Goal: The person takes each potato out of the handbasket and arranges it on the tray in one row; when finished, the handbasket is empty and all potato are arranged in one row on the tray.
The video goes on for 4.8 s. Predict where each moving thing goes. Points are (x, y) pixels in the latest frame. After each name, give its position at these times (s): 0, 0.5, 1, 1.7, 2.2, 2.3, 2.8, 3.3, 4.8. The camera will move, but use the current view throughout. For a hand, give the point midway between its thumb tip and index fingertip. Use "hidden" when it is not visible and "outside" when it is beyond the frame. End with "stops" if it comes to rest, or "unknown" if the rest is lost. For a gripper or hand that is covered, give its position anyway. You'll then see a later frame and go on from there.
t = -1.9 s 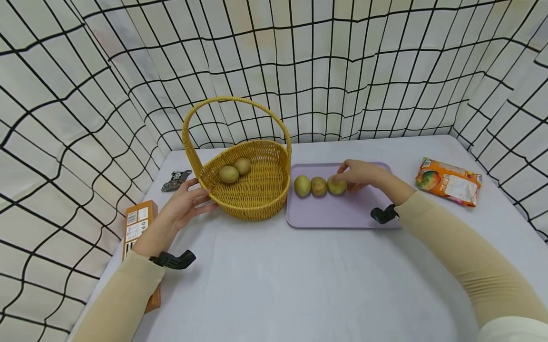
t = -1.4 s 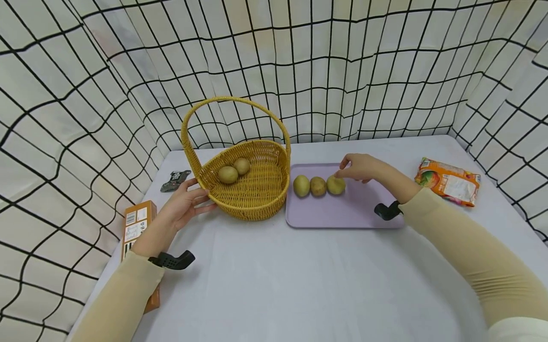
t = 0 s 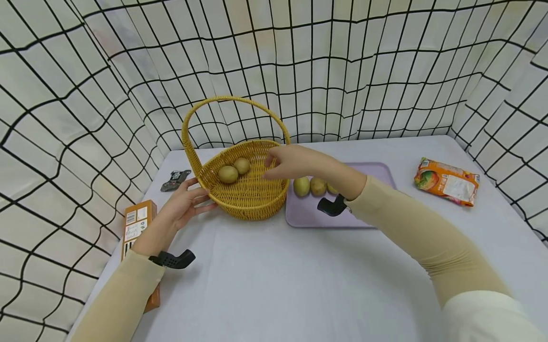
right hand: (256, 172) (238, 164) (228, 154) (222, 153) (223, 158) (225, 158) (241, 167) (240, 167) (229, 176)

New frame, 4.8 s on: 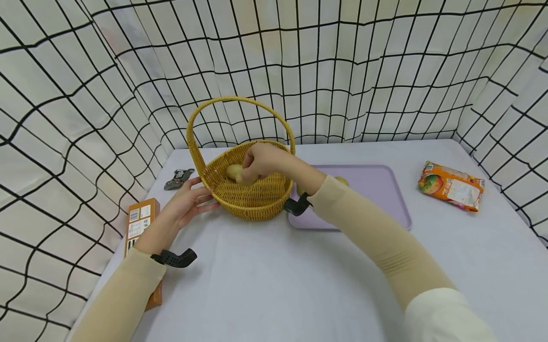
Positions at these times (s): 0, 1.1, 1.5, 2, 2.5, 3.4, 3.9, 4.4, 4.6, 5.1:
yellow-brown potato: (245, 177) (281, 186) (308, 186) (338, 186) (359, 186) stops
right hand: (233, 176) (267, 187) (294, 185) (324, 182) (343, 183) (340, 181) (339, 177) (341, 171) (340, 168) (322, 164)

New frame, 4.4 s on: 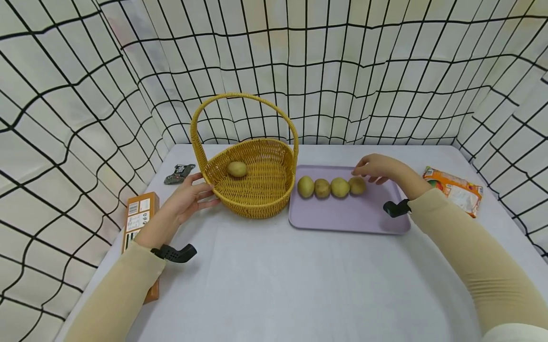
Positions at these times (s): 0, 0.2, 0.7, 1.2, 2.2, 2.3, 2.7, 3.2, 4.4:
right hand: (343, 172) (342, 169) (325, 164) (292, 167) (246, 164) (244, 162) (237, 158) (233, 158) (228, 163)

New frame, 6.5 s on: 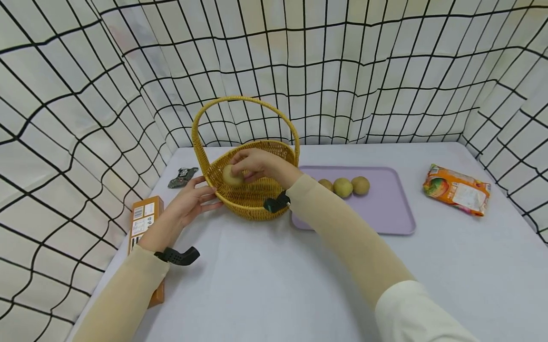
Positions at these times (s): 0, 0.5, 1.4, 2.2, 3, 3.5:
yellow-brown potato: (233, 175) (232, 179) (279, 192) (358, 181) (380, 186) (379, 184)
right hand: (221, 170) (220, 175) (268, 187) (342, 176) (366, 180) (365, 178)

